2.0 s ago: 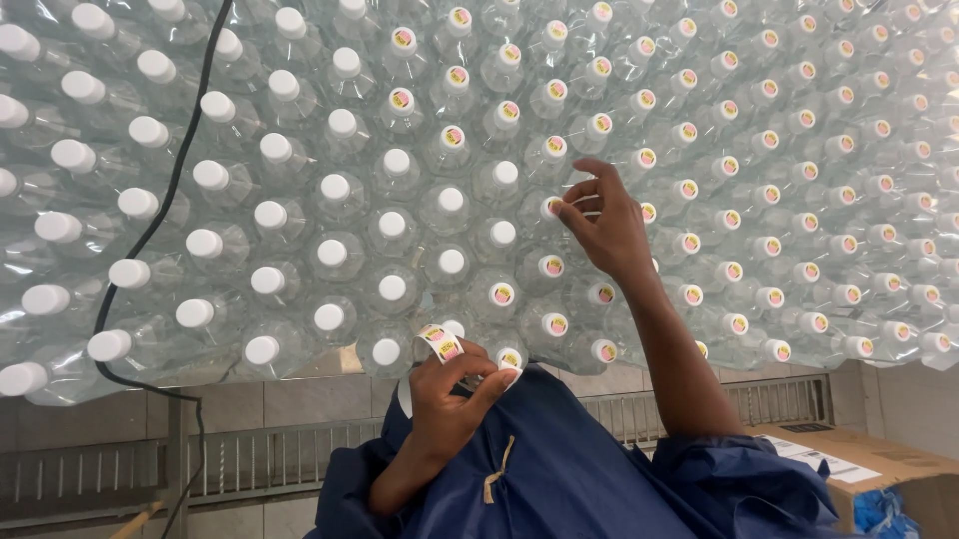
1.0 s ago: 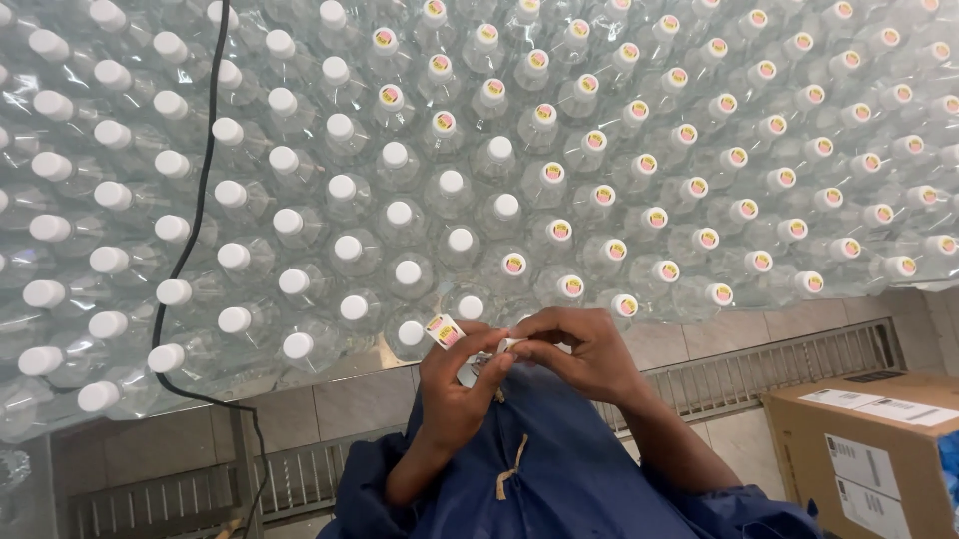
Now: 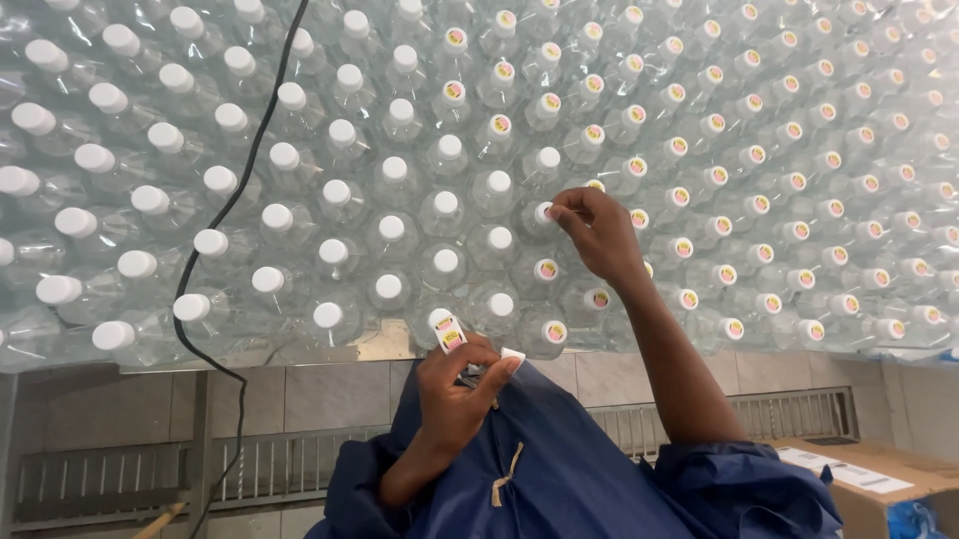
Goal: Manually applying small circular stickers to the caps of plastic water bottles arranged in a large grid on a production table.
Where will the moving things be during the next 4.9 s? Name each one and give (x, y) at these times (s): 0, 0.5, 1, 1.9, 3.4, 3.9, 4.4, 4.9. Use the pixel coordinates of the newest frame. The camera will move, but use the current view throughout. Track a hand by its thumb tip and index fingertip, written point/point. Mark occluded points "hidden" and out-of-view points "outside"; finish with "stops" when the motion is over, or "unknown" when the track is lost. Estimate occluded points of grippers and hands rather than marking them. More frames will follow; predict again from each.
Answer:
strip of round stickers: (448, 331) (452, 329) (446, 338) (450, 337) (472, 320) (500, 308) (487, 307) (474, 320)
round pink and yellow sticker: hidden hidden hidden hidden (541, 336) (557, 161) (545, 159) (541, 155)
left hand: (515, 358)/(499, 368) (516, 355)/(500, 365) (508, 373)/(490, 386) (512, 372)/(493, 387) (542, 332)/(532, 335) (570, 320)/(549, 341) (555, 318)/(536, 341) (542, 332)/(524, 351)
right hand: (553, 208)/(555, 215) (546, 212)/(553, 214) (558, 196)/(556, 209) (542, 208)/(564, 169) (549, 338)/(542, 323) (567, 162)/(566, 161) (548, 156)/(550, 155) (540, 147)/(540, 141)

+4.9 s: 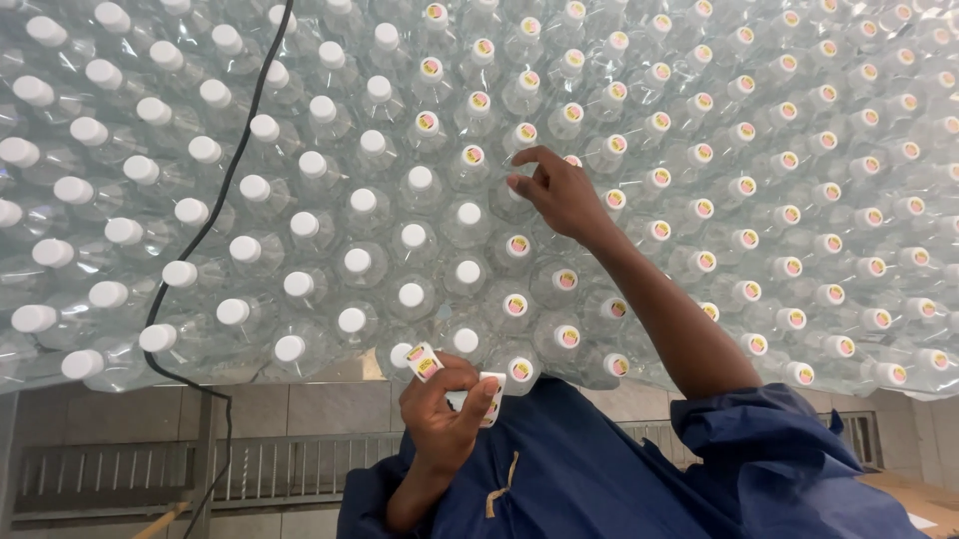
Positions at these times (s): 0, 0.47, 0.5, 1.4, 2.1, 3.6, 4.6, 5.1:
strip of round stickers: (426, 362) (434, 349) (437, 350) (388, 385) (398, 408) (384, 351) (387, 346) (381, 343)
round pink and yellow sticker: hidden hidden hidden (463, 368) (466, 338) stops
round pink and yellow sticker: hidden hidden hidden hidden hidden hidden (425, 353) (451, 298)
left hand: (493, 378)/(478, 395) (503, 359)/(492, 377) (505, 358)/(494, 375) (451, 408)/(434, 418) (416, 491)/(401, 484) (427, 372)/(424, 395) (438, 364)/(440, 356) (442, 364)/(424, 375)
right hand: (513, 178)/(516, 169) (524, 351)/(511, 324) (523, 381)/(511, 349) (471, 373)/(470, 374) (471, 343)/(474, 340) (428, 407)/(440, 372) (446, 358)/(448, 361) (477, 301)/(475, 306)

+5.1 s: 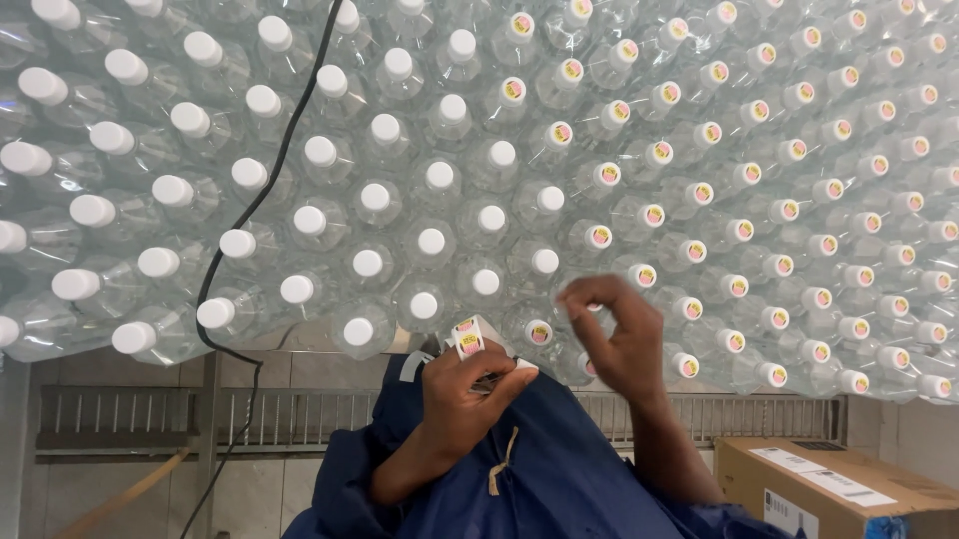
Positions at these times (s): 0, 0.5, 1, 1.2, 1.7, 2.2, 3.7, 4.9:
strip of round stickers: (469, 338) (469, 336) (468, 333) (468, 332) (465, 332) (465, 332) (451, 344) (444, 362)
round pink and yellow sticker: (563, 304) (545, 263) stops
round pink and yellow sticker: hidden hidden hidden hidden hidden hidden (511, 380) (554, 196)
left hand: (536, 367)/(514, 376) (530, 369)/(508, 375) (528, 366)/(508, 375) (529, 365)/(508, 373) (528, 363)/(505, 376) (528, 364)/(505, 374) (506, 390)/(489, 386) (509, 404)/(486, 405)
right hand: (575, 302)/(570, 307) (550, 263)/(552, 265) (550, 263)/(555, 256) (543, 262)/(565, 216) (552, 257)/(556, 259) (548, 258)/(552, 261) (513, 384)/(512, 374) (560, 199)/(560, 200)

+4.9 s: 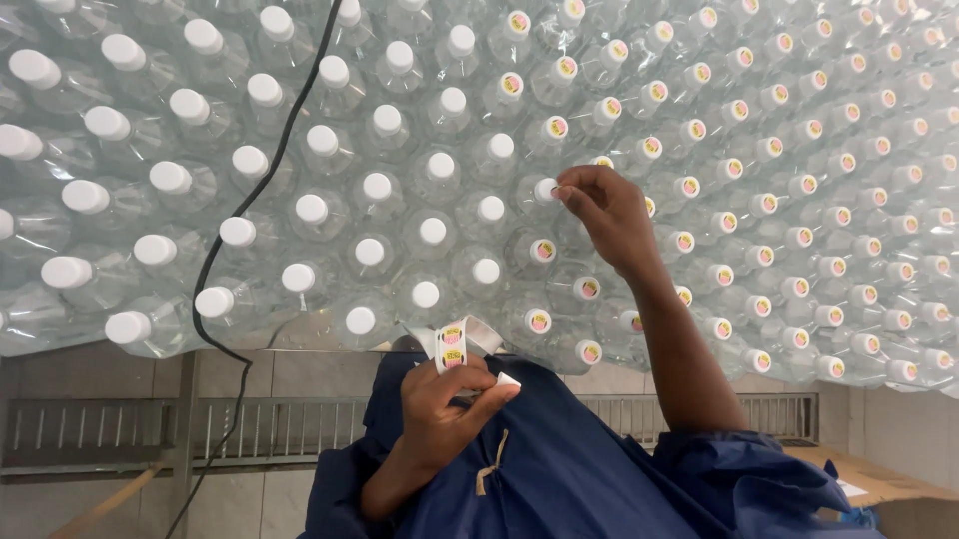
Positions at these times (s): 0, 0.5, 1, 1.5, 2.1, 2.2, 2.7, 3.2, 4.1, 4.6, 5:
strip of round stickers: (451, 346) (452, 340) (456, 336) (434, 328) (428, 323) (431, 321) (436, 321) (429, 328) (425, 342) (384, 366) (401, 369)
round pink and yellow sticker: hidden hidden hidden hidden (497, 347) (497, 347) (509, 338) (506, 153) stops
left hand: (516, 386)/(493, 388) (511, 386)/(486, 385) (513, 384)/(489, 383) (490, 365)/(470, 374) (491, 353)/(487, 343) (492, 351)/(488, 343) (500, 352)/(481, 355) (493, 365)/(474, 371) (485, 388)/(463, 393) (433, 429)/(413, 434) (454, 431)/(437, 428)
right hand: (560, 190)/(561, 192) (551, 189)/(554, 193) (544, 190)/(548, 176) (556, 233)/(553, 220) (501, 353)/(498, 338) (505, 352)/(500, 341) (521, 334)/(518, 335) (517, 155)/(514, 151) (495, 147)/(506, 124) (505, 260)/(506, 269) (461, 431)/(463, 421)

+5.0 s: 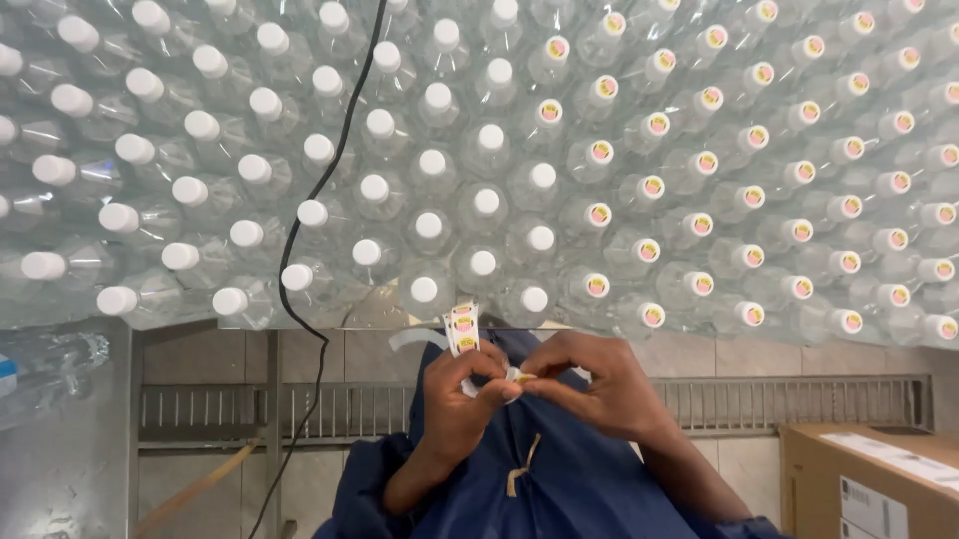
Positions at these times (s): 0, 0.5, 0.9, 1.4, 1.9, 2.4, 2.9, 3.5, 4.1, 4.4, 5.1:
strip of round stickers: (463, 329) (503, 376) (474, 368) (427, 343) (430, 342) (424, 349) (434, 349) (441, 349) (432, 352) stops
round pink and yellow sticker: (523, 380) (567, 405) (554, 333) (529, 301) stops
round pink and yellow sticker: hidden hidden hidden hidden hidden hidden (488, 383) (527, 356) (540, 241) stops
left hand: (516, 384)/(501, 385) (567, 406)/(564, 399) (535, 391)/(521, 405) (476, 377)/(461, 390) (476, 381)/(460, 395) (472, 386)/(456, 401) (487, 395)/(483, 370) (499, 388)/(475, 397) (487, 392)/(466, 400) stops
right hand: (524, 385)/(525, 375) (571, 407)/(566, 397) (558, 339)/(559, 333) (533, 303)/(537, 304) (533, 302)/(546, 282) (552, 300)/(549, 314) (496, 388)/(495, 378) (535, 353)/(532, 356) (548, 238)/(550, 237) (545, 238)/(546, 238) (534, 228)/(550, 221)

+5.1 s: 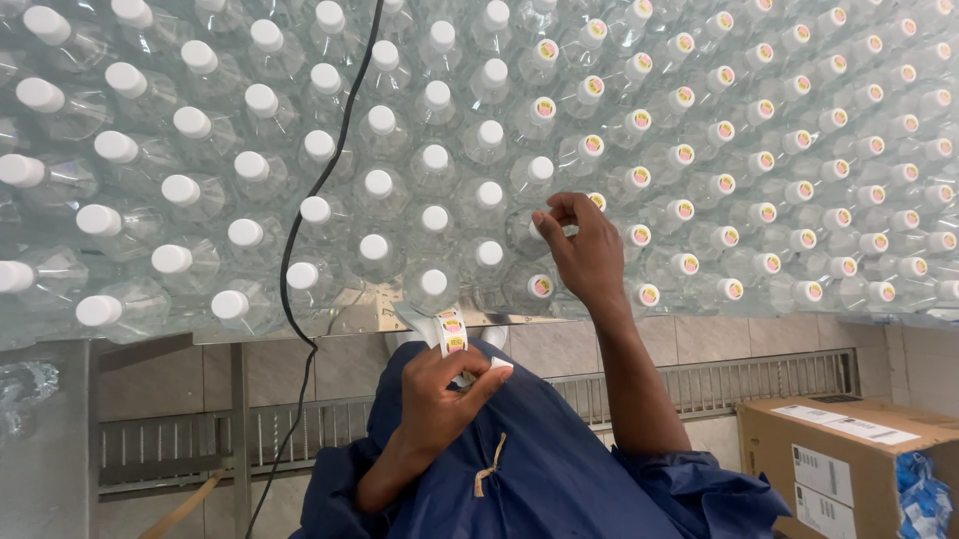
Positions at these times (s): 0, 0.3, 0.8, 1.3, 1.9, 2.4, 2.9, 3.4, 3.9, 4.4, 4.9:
strip of round stickers: (451, 331) (452, 336) (450, 329) (445, 326) (438, 328) (424, 331) (429, 334) (420, 329) (436, 328) (421, 327) (394, 337)
round pink and yellow sticker: hidden hidden (499, 361) (507, 350) (496, 256) stops
round pink and yellow sticker: hidden hidden hidden hidden hidden hidden hidden hidden (491, 348) (474, 343) (435, 286)
left hand: (508, 368)/(484, 379) (507, 373)/(486, 384) (506, 363)/(484, 373) (499, 352)/(499, 344) (498, 364)/(480, 373) (485, 364)/(468, 370) (490, 370)/(471, 377) (475, 354)/(459, 370) (492, 358)/(486, 338) (471, 348)/(462, 360) (450, 352)/(435, 373)
right hand: (539, 215)/(550, 210) (581, 217)/(570, 194) (504, 372)/(502, 350) (508, 355)/(504, 340) (501, 259)/(500, 258) (492, 253)/(493, 247) (479, 242)/(487, 245) (485, 347)/(481, 320) (491, 355)/(488, 338) (478, 343)/(475, 334) (443, 288)/(442, 281)

